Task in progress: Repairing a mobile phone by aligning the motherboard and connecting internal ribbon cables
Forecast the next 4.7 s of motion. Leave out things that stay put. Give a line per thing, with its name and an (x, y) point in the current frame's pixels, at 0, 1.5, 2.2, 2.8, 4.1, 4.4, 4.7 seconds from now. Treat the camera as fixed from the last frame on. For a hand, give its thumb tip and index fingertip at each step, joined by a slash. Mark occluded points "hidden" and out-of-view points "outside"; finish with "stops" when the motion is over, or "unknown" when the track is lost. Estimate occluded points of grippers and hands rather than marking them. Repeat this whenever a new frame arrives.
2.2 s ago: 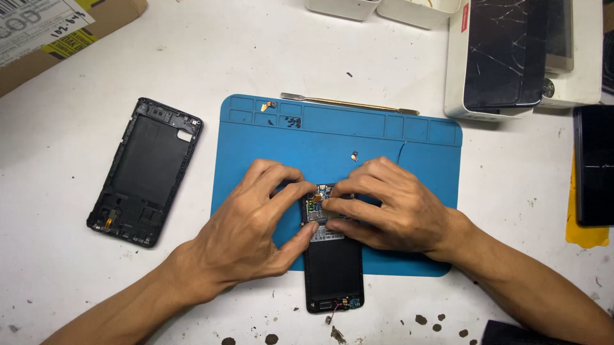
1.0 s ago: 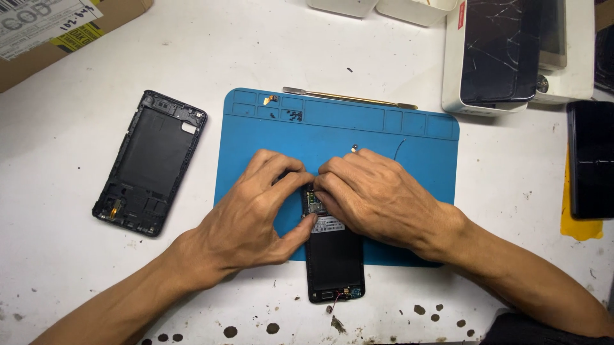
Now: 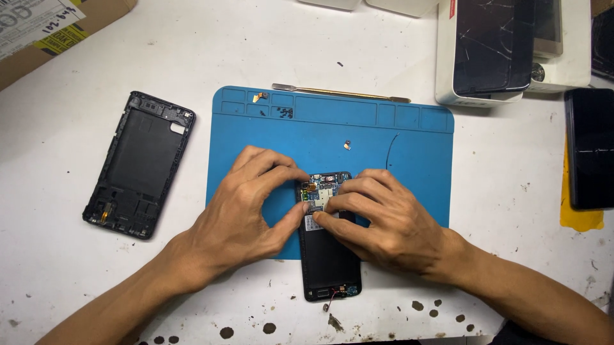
left hand: (306, 201)/(306, 177) (303, 202)/(310, 192) (302, 202)/(307, 192) (308, 195)/(305, 186) (305, 185)/(302, 181) (301, 208)/(303, 177) (299, 208)/(301, 180)
right hand: (326, 221)/(315, 214) (328, 214)/(332, 172) (328, 213)/(333, 172) (329, 214)/(332, 172) (330, 218)/(335, 172) (330, 215)/(338, 175) (331, 216)/(338, 179)

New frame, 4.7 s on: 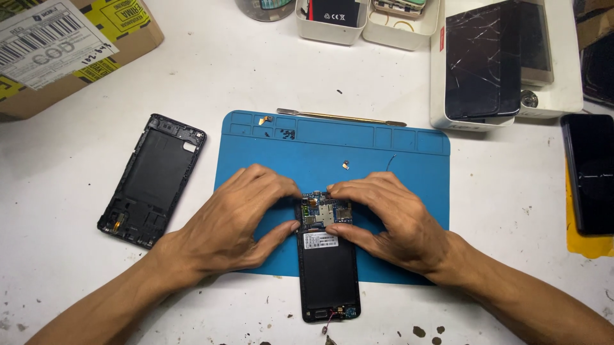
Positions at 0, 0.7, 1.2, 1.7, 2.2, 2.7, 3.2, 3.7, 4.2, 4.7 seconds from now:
phone motherboard: (326, 211) (327, 210) (331, 214) (328, 238) (330, 236) (333, 237) (335, 210) (333, 207) stops
left hand: (296, 223)/(299, 196) (295, 224)/(300, 189) (292, 213)/(304, 191) (291, 205)/(302, 195) (293, 207)/(312, 195) (308, 194)/(302, 200) (298, 198)/(305, 193) (294, 207)/(304, 193) stops
right hand: (328, 232)/(334, 195) (329, 231)/(333, 185) (330, 233)/(328, 192) (354, 229)/(325, 226) (341, 233)/(326, 223) (343, 231)/(332, 218) (338, 216)/(342, 187) (338, 213)/(341, 189) (338, 220)/(336, 185) (334, 224)/(331, 185)

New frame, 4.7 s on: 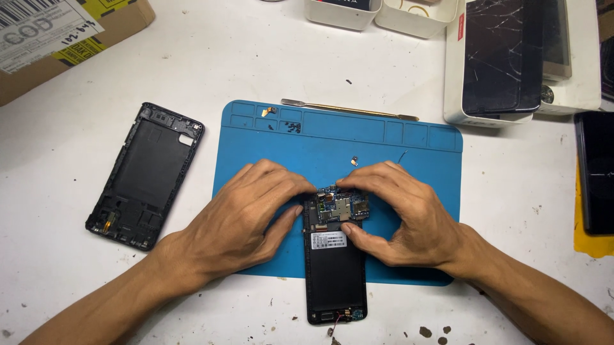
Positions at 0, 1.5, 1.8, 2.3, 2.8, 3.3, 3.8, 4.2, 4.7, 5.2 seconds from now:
phone motherboard: (342, 204) (348, 232) (350, 230) (350, 229) (356, 241) (358, 240) (353, 229) stops
black phone midframe with white label: (335, 257) (337, 271) (338, 271) (340, 267) (342, 274) (346, 273) (342, 266) (339, 264) stops
left hand: (301, 207)/(312, 191) (308, 232)/(309, 209) (298, 224)/(318, 208) (303, 222)/(309, 192) (308, 224)/(316, 205) (314, 213)/(316, 206) (308, 215)/(309, 206) (305, 216)/(308, 207) (302, 214)/(308, 205) (298, 211)/(306, 204)
right hand: (343, 225)/(341, 184) (344, 246)/(351, 223) (345, 247)/(348, 223) (350, 245)/(352, 223) (352, 254)/(357, 236) (355, 255)/(359, 232) (351, 244)/(356, 224) (349, 243)/(353, 222) stops

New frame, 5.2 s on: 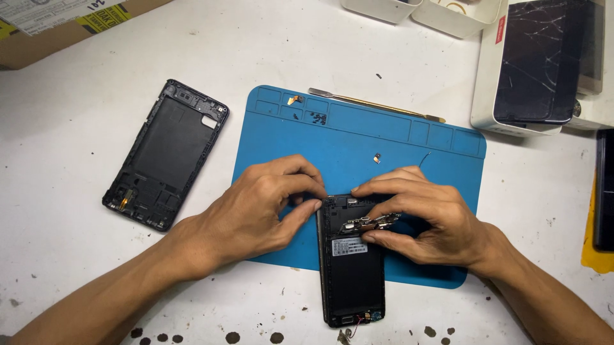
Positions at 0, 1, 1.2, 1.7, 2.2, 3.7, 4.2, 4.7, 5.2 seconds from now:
phone motherboard: (369, 224) (384, 227) (380, 225) (376, 224) (377, 232) (370, 226) (373, 233) (375, 215) (410, 159)
left hand: (319, 205)/(327, 198) (331, 207)/(332, 202) (330, 206)/(331, 203) (325, 206)/(330, 194) (328, 208)/(330, 197) (331, 212)/(338, 196) (336, 221)/(340, 201) (335, 222)/(341, 200) (329, 216)/(342, 193)
right hand: (364, 238)/(370, 218) (377, 241)/(385, 221) (373, 239)/(382, 220) (372, 237)/(379, 217) (376, 241)/(387, 225) (368, 234)/(381, 222) (374, 237)/(383, 230) (377, 222)/(381, 211) (411, 167)/(419, 141)

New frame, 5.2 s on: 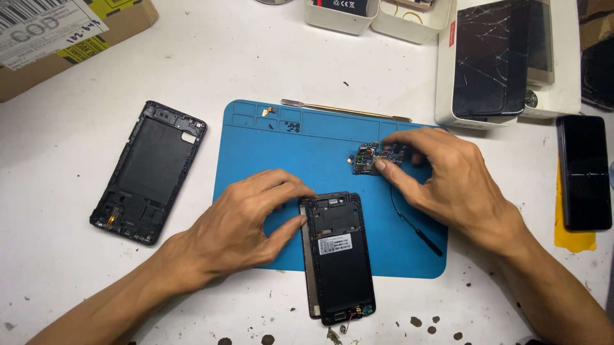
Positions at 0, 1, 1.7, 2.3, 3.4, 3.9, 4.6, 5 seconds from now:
black phone midframe with white label: (341, 257) (343, 262) (365, 268) (382, 267) (354, 251) (343, 253) (342, 250) (367, 246)
phone display panel with orange ribbon cable: (308, 259) (311, 261) (329, 258) (336, 259) (326, 261) (314, 258) (314, 258) (329, 258)
left hand: (305, 217)/(315, 194) (307, 221)/(309, 195) (323, 215)/(321, 203) (319, 206)/(314, 200) (317, 208)/(317, 187) (310, 204)/(302, 177) (310, 205)/(304, 181) (317, 200)/(306, 184)
right hand: (381, 166)/(387, 141) (308, 270)/(364, 173) (346, 267)/(369, 176) (377, 261)/(371, 179) (333, 254)/(347, 172) (322, 307)/(344, 170) (306, 283)/(351, 171) (336, 277)/(375, 166)

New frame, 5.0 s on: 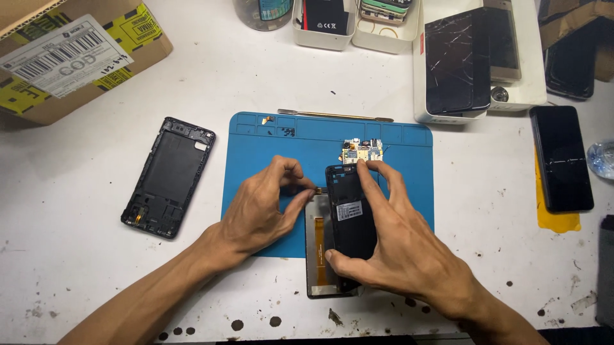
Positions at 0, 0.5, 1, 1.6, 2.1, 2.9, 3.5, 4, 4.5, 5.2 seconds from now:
black phone midframe with white label: (352, 225) (345, 233) (338, 224) (336, 225) (333, 228) (333, 228) (331, 230) (330, 227) (325, 222) (323, 221)
phone display panel with orange ribbon cable: (323, 241) (319, 242) (310, 233) (306, 235) (304, 232) (303, 231) (303, 229) (302, 227) (296, 226) (296, 226)
left hand: (311, 193)/(299, 178) (310, 190)/(292, 180) (301, 187)/(281, 188) (305, 186)/(271, 178) (298, 184)/(266, 177) (298, 183)/(269, 175) (299, 182)/(270, 177) (299, 182)/(266, 173) (291, 181)/(261, 174) (294, 184)/(266, 170)
right hand: (330, 258)/(358, 160) (323, 261)/(352, 173) (314, 257)/(346, 167) (312, 262)/(345, 166) (310, 264)/(342, 170) (310, 263)/(342, 170) (307, 268)/(341, 172) (304, 265)/(340, 169) (298, 265)/(336, 166) (295, 265)/(336, 166)

